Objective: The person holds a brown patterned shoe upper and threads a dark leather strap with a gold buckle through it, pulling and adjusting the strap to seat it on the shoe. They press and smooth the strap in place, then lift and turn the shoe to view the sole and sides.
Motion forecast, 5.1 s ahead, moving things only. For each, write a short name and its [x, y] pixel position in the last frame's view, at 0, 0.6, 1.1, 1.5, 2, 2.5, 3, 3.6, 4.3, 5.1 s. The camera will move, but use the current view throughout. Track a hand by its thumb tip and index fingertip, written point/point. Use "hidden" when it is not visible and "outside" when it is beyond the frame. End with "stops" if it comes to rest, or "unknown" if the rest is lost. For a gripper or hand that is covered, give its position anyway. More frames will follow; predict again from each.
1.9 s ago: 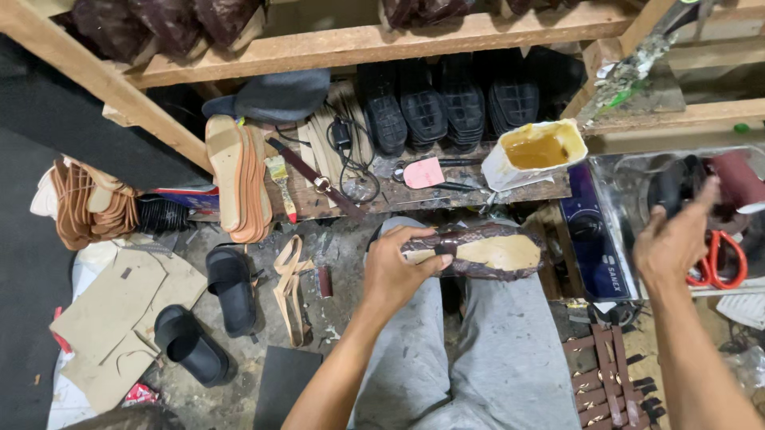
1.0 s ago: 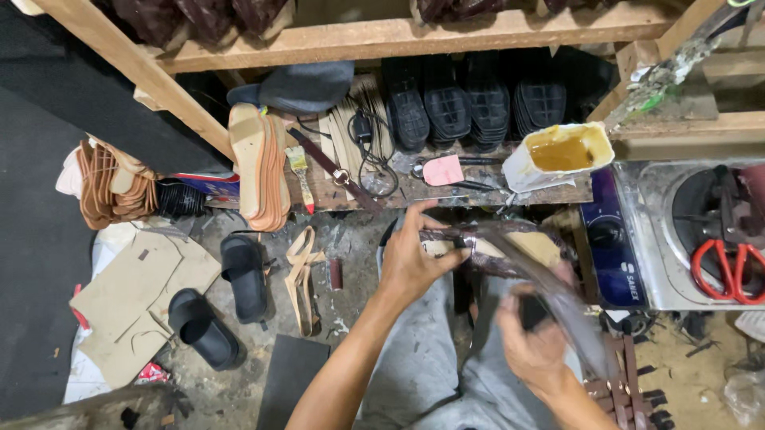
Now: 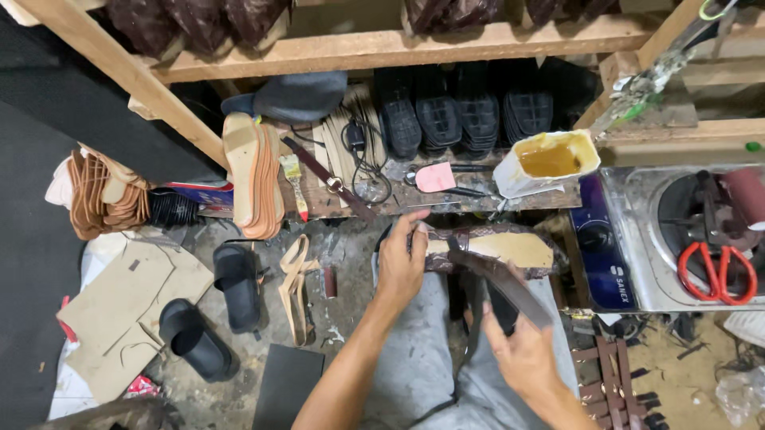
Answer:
brown patterned shoe on a wooden last: [485, 251] [492, 253] [522, 240] [480, 259] [469, 279] [496, 268] [494, 275] [506, 280] [471, 281] [462, 277]
cobbler's hammer with black handle: [502, 287] [500, 271] hidden hidden hidden hidden hidden hidden hidden hidden
left hand: [422, 228]/[424, 213] [426, 236]/[429, 219] [503, 293]/[493, 211] [420, 261]/[504, 257] [393, 210]/[507, 208] [447, 270]/[443, 233] [487, 318]/[462, 269] [432, 281]/[450, 264] [389, 229]/[478, 191] [429, 227]/[428, 184]
right hand: [496, 318]/[521, 277] [486, 305]/[491, 292] [566, 381]/[575, 340] [473, 377]/[606, 340] [448, 387]/[597, 342] [460, 374]/[619, 363] [462, 376]/[634, 343] [463, 377]/[654, 355] [560, 351]/[536, 277] [526, 347]/[508, 271]

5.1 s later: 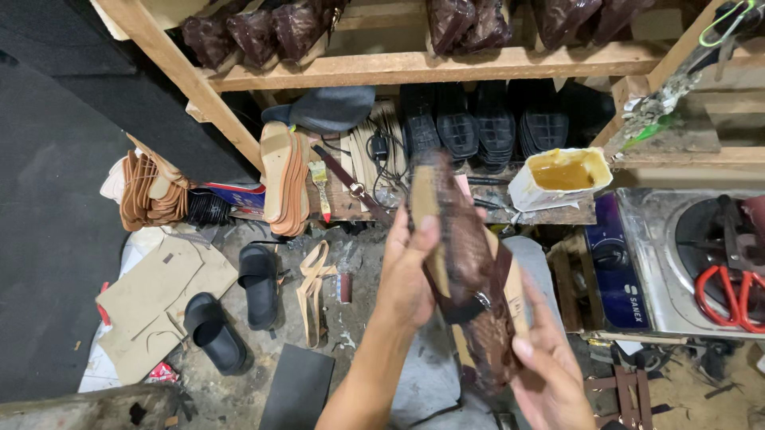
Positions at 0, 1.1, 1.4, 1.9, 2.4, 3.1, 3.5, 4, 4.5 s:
brown patterned shoe on a wooden last: [466, 272] [508, 266] [497, 267] [494, 264] [481, 258] stops
cobbler's hammer with black handle: hidden hidden hidden hidden [500, 426] [575, 341] [537, 321] [491, 270] [529, 316]
left hand: [436, 220]/[439, 185] [440, 273]/[451, 247] [510, 312]/[484, 235] [502, 318]/[483, 244] [435, 274]/[447, 219] [429, 220]/[430, 226] [427, 220]/[427, 228] [423, 237]/[423, 241] [426, 230]/[426, 235]
right hand: [523, 341]/[514, 273] [561, 323]/[509, 305] [548, 323]/[521, 314] [538, 318]/[532, 270] [569, 377]/[588, 326] [545, 365]/[598, 326] [485, 304]/[507, 271] [479, 298]/[487, 285] [498, 314]/[521, 277]

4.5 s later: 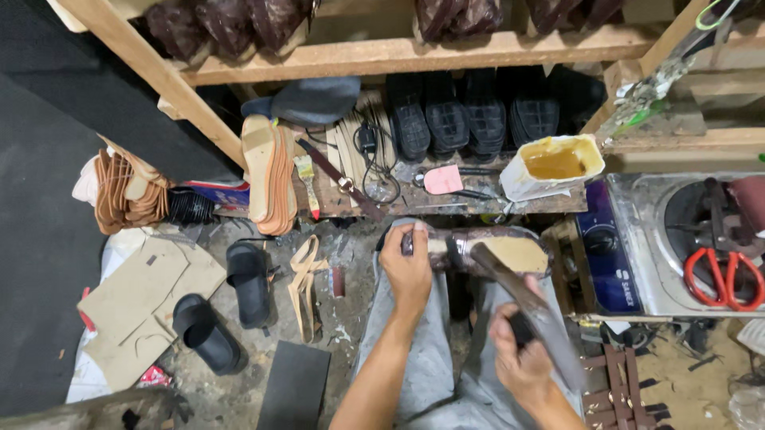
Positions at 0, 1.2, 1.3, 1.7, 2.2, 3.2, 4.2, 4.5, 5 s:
brown patterned shoe on a wooden last: [476, 251] [486, 226] [463, 224] [488, 264] [469, 268] [463, 270] [467, 262] [475, 325] [435, 301]
left hand: [420, 224]/[420, 229] [478, 254]/[459, 199] [423, 239]/[443, 213] [409, 236]/[501, 227] [394, 214]/[491, 186] [405, 212]/[485, 196] [400, 216]/[442, 195] [430, 276]/[467, 264] [400, 286]/[435, 278]
right hand: [496, 307]/[519, 269] [570, 392]/[579, 336] [582, 372]/[610, 318] [468, 364]/[595, 333] [455, 367]/[565, 318] [453, 369]/[557, 326] [538, 328]/[495, 299] [573, 285]/[532, 236] [534, 192]/[558, 163]

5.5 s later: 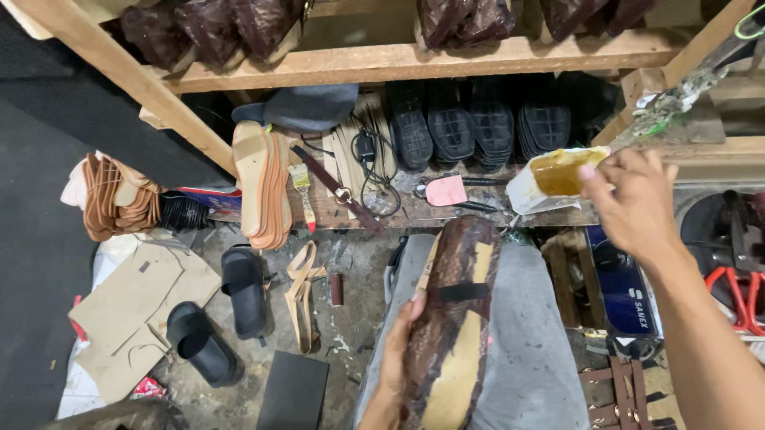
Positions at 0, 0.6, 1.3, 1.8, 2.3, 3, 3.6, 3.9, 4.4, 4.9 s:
brown patterned shoe on a wooden last: [452, 322] [484, 339] [481, 342] [475, 344] [451, 309] [426, 290] [428, 299] [429, 296] [460, 298] [497, 301]
left hand: [414, 295]/[439, 291] [445, 334]/[488, 310] [430, 340]/[482, 327] [432, 342]/[480, 324] [405, 298]/[437, 282] [402, 337]/[384, 283] [415, 343]/[395, 291] [418, 350]/[390, 299] [444, 357]/[413, 313] [478, 365]/[452, 330]
right hand: [578, 172]/[580, 185] outside/[524, 324] outside/[523, 379] [545, 408]/[517, 354] [609, 171]/[595, 163] [576, 277]/[518, 260] [457, 336]/[429, 311] [508, 324]/[474, 310] [554, 176]/[589, 182] outside/[554, 321]

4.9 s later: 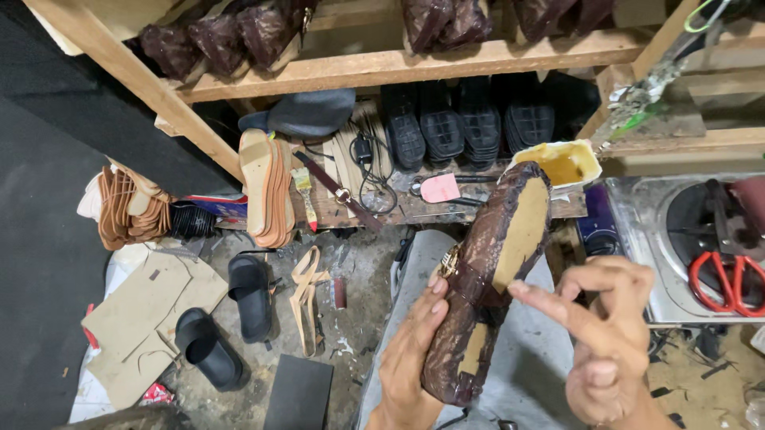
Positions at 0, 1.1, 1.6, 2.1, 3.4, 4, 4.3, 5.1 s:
brown patterned shoe on a wooden last: [488, 284] [497, 309] [494, 306] [489, 300] [446, 266] stops
loose dark leather strap with gold buckle: [338, 192] [338, 192] [338, 192] [338, 192] [338, 192] [338, 192] [338, 192] [332, 214]
left hand: [466, 336]/[439, 299] [471, 366]/[448, 325] [470, 362]/[433, 315] [470, 360]/[428, 307] [343, 252]/[351, 232] [338, 174]/[335, 170] [345, 158]/[337, 164] [285, 154]/[275, 156]
right hand: [603, 363]/[529, 283] [529, 389]/[503, 339] [536, 354]/[512, 313] [509, 365]/[485, 331] [557, 251]/[569, 216] [551, 263]/[565, 230] [558, 268]/[572, 237] [538, 257]/[554, 220]

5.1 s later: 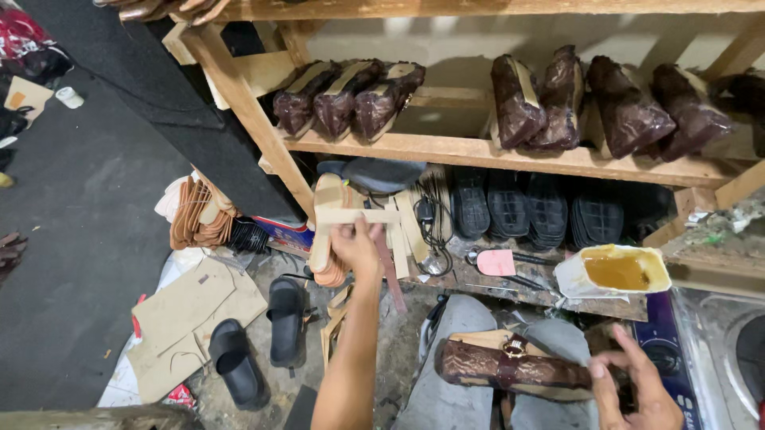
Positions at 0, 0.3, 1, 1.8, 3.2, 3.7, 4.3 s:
brown patterned shoe on a wooden last: [514, 363] [514, 363] [538, 374] [534, 362] [533, 359] [538, 362] [544, 363]
cobbler's hammer with black handle: outside outside outside outside outside outside [538, 384]
beige cardboard strip: [357, 216] [467, 310] [563, 364] [534, 356] [532, 351] [533, 352] [541, 354]
left hand: [361, 210]/[350, 209] [457, 310]/[454, 297] [447, 326]/[478, 321] [481, 337]/[473, 318] [481, 334]/[472, 315] [482, 333]/[475, 311] [455, 313]/[477, 316]
right hand: [598, 366]/[620, 333] [535, 335]/[583, 287] [635, 389]/[669, 356] outside/[681, 390] outside outside/[683, 425] [524, 420]/[567, 378]

